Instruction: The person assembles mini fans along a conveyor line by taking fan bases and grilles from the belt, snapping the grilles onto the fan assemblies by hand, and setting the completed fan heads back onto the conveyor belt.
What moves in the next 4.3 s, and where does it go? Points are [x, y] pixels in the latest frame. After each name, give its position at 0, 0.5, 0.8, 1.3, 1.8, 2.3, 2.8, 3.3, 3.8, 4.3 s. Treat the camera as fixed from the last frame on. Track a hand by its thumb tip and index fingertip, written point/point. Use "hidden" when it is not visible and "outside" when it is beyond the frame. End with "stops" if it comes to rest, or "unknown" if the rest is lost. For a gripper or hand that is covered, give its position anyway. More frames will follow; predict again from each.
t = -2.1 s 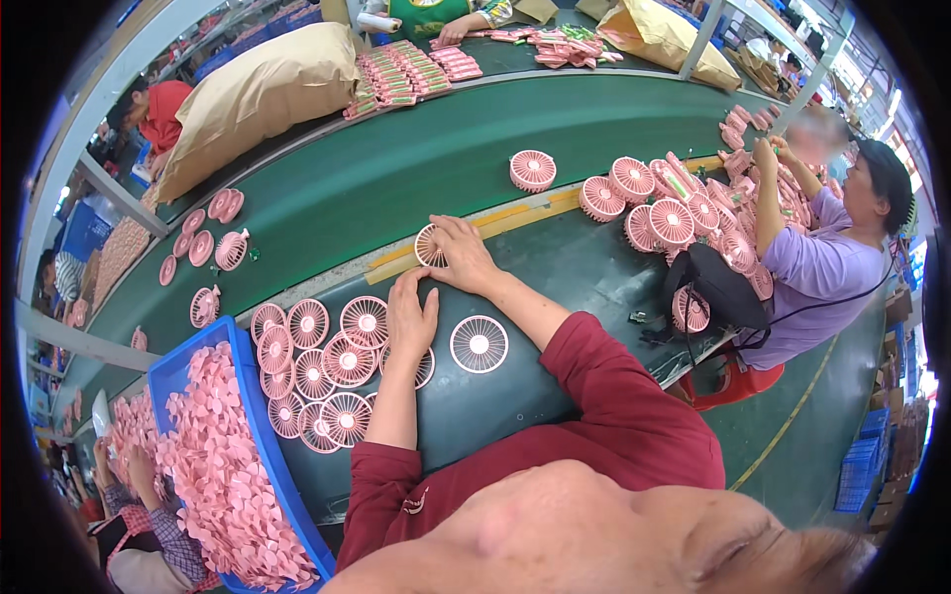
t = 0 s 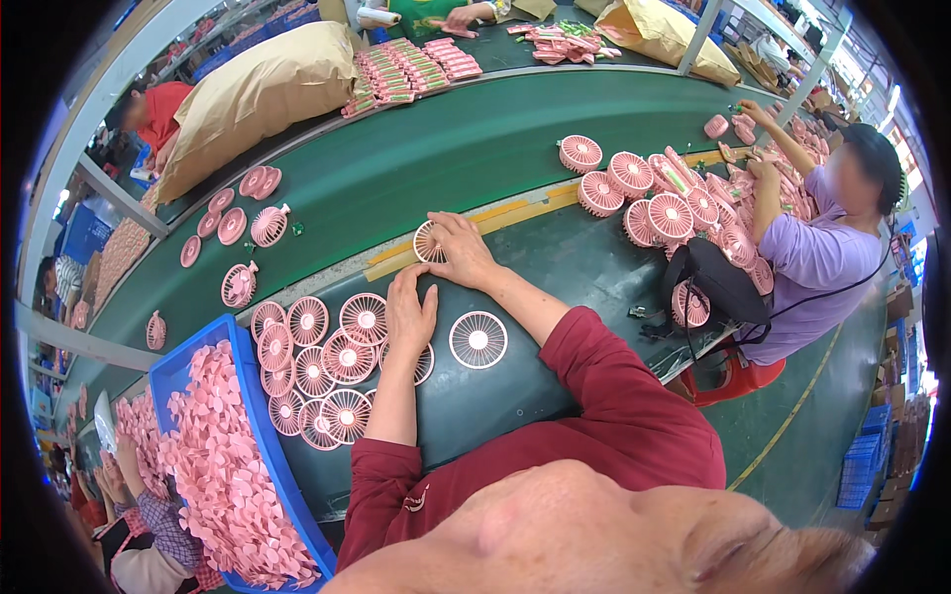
pink fan base with blades: [238, 285] [238, 285] [238, 285] [238, 285] [238, 285] [238, 285] [299, 256] [401, 276] [400, 283] [418, 232]
round pink fan grille: [434, 242] [434, 242] [434, 242] [434, 242] [434, 242] [434, 242] [429, 247] [416, 261] [407, 266] [425, 231]

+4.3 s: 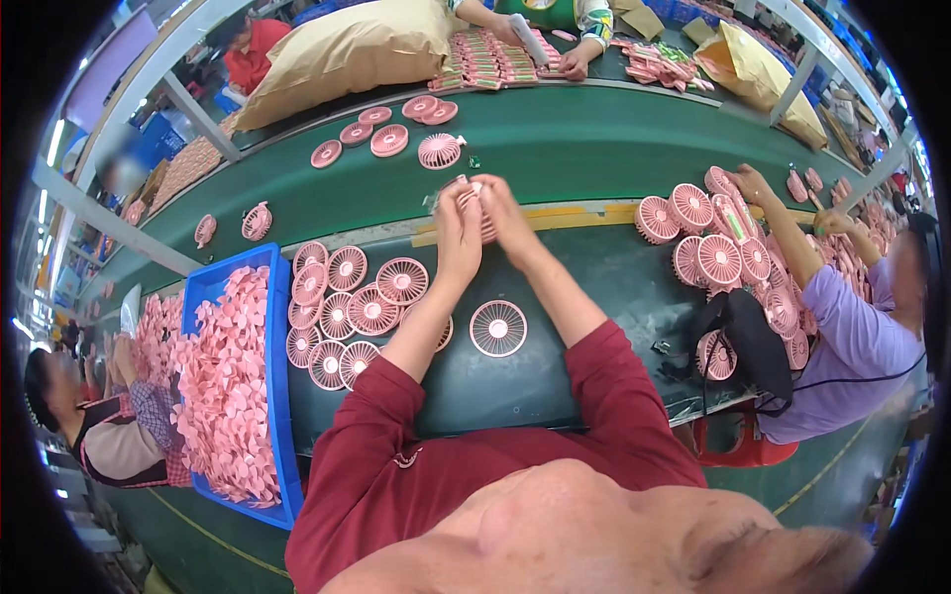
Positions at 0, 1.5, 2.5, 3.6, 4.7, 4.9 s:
pink fan base with blades: [468, 208] [692, 174] stops
pink fan base with blades: [440, 150] [389, 233] [364, 236] [349, 234] [381, 237] [386, 239]
round pink fan grille: [480, 211] [694, 169] stops
round pink fan grille: [389, 141] [389, 141] [389, 141] [389, 141] [457, 255] [469, 257]
round pink fan grille: [325, 153] [325, 153] [325, 153] [440, 263] [498, 329] [498, 329]
round pink fan grille: [355, 132] [355, 132] [425, 118] [417, 243] [432, 286] [432, 286]
round pink fan grille: [374, 114] [374, 114] [433, 106] [416, 248] [490, 247] [503, 247]
round pink fan grille: [421, 107] [465, 106] [498, 256] stops
round pink fan grille: [438, 113] [472, 111] [512, 334] stops
left hand: [472, 202]/[464, 187] [377, 243]/[387, 230] [372, 245]/[365, 231] [343, 250]/[350, 236] [352, 241]/[370, 222] [357, 235]/[376, 221]
right hand: [482, 185]/[469, 181] [460, 121]/[466, 102] [423, 132]/[423, 108] [467, 279]/[431, 260] [461, 276]/[438, 242] [466, 272]/[449, 249]

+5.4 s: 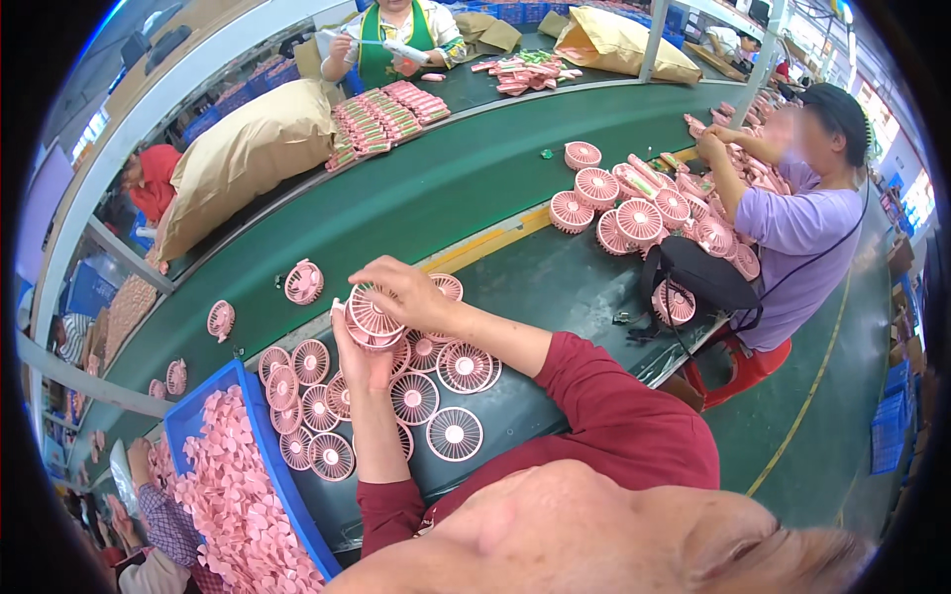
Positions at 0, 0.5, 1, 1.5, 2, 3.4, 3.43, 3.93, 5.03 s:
pink fan base with blades: [371, 325] [356, 315] [358, 316] [343, 316] [340, 316] [475, 191] stops
pink fan base with blades: [303, 282] [303, 282] [303, 282] [303, 282] [303, 282] [383, 250] [384, 249] [386, 305] [359, 285]
round pink fan grille: [376, 307] [359, 311] [364, 315] [351, 312] [346, 310] [474, 188] stops
round pink fan grille: [441, 290] [441, 290] [441, 290] [441, 290] [441, 290] [431, 291] [432, 285] [392, 283] [368, 283]
left hand: [331, 310]/[357, 289] [326, 322]/[339, 300] [347, 330]/[330, 304] [332, 328]/[329, 304] [347, 326]/[331, 303] [361, 246]/[355, 247] [360, 248]/[353, 248] [353, 296]/[370, 279] [372, 272]/[354, 261]
right hand: [368, 300]/[354, 279] [356, 339]/[338, 295] [356, 317]/[331, 299] [359, 338]/[341, 294] [370, 324]/[346, 301] [426, 314]/[415, 287] [424, 308]/[414, 284] [387, 291]/[380, 254] [378, 263]/[367, 257]

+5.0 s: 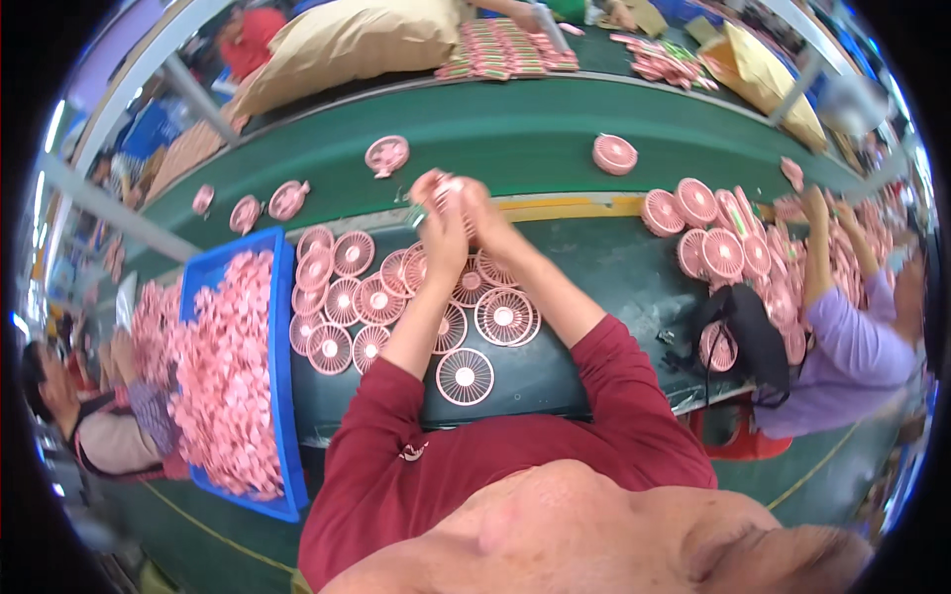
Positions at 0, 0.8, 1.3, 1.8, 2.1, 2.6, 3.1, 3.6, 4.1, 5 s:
pink fan base with blades: [449, 202] [587, 174] stops
pink fan base with blades: [386, 154] [413, 161] [423, 164] [453, 231] [454, 242] [449, 234] [464, 202] [571, 165] stops
pink fan base with blades: [288, 199] [288, 199] [288, 199] [288, 199] [288, 199] [288, 199] [288, 199] [384, 172] [377, 187] [434, 255]
round pink fan grille: [442, 271] [442, 271] [442, 271] [442, 271] [442, 271] [442, 271] [442, 271] [442, 271] [426, 272] [435, 250]
round pink fan grille: [459, 203] [591, 170] stops
round pink fan grille: [499, 266] [514, 259] [532, 197] [471, 219] [462, 235] [460, 228] [474, 198] [572, 162] stops
left hand: [459, 191]/[444, 173] [420, 154]/[423, 141] [405, 180]/[402, 166] [408, 218]/[441, 205] [415, 223]/[443, 212] [423, 240]/[419, 218] [440, 207]/[436, 191] [382, 167]/[370, 150] [360, 179]/[358, 181] [395, 228]/[424, 213]
right hand: [468, 184]/[459, 174] [508, 282]/[499, 235] [524, 191]/[509, 188] [454, 225]/[449, 188] [439, 274]/[428, 209] [447, 246]/[441, 204] [459, 217]/[454, 188] [469, 237]/[466, 192] [427, 288]/[413, 264] [430, 284]/[415, 227]

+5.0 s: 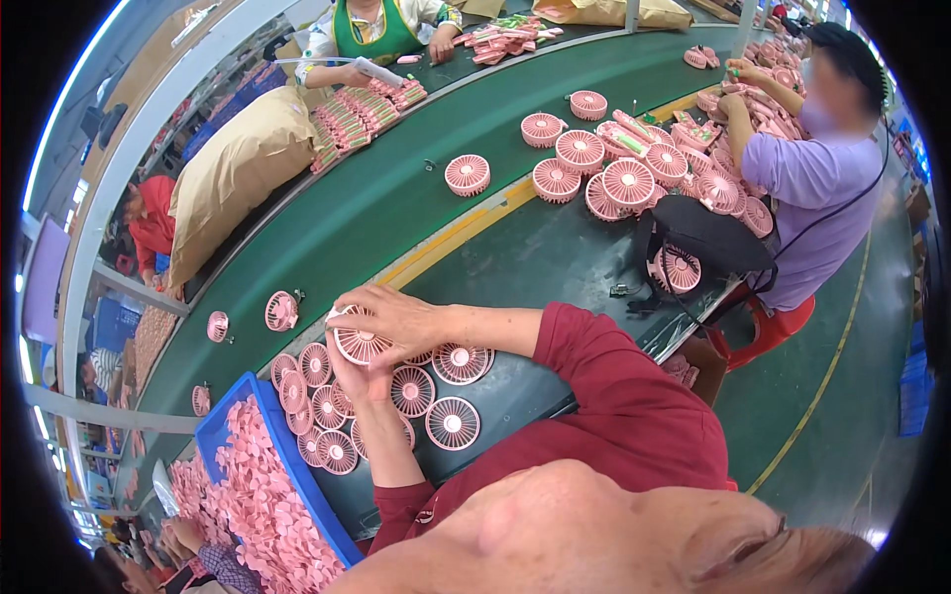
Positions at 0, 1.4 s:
pink fan base with blades: [357, 339] [396, 208]
pink fan base with blades: [281, 310] [310, 280]
round pink fan grille: [361, 333] [426, 187]
left hand: [325, 331]/[342, 305] [316, 286]/[299, 279]
right hand: [374, 361]/[333, 324] [418, 215]/[417, 186]

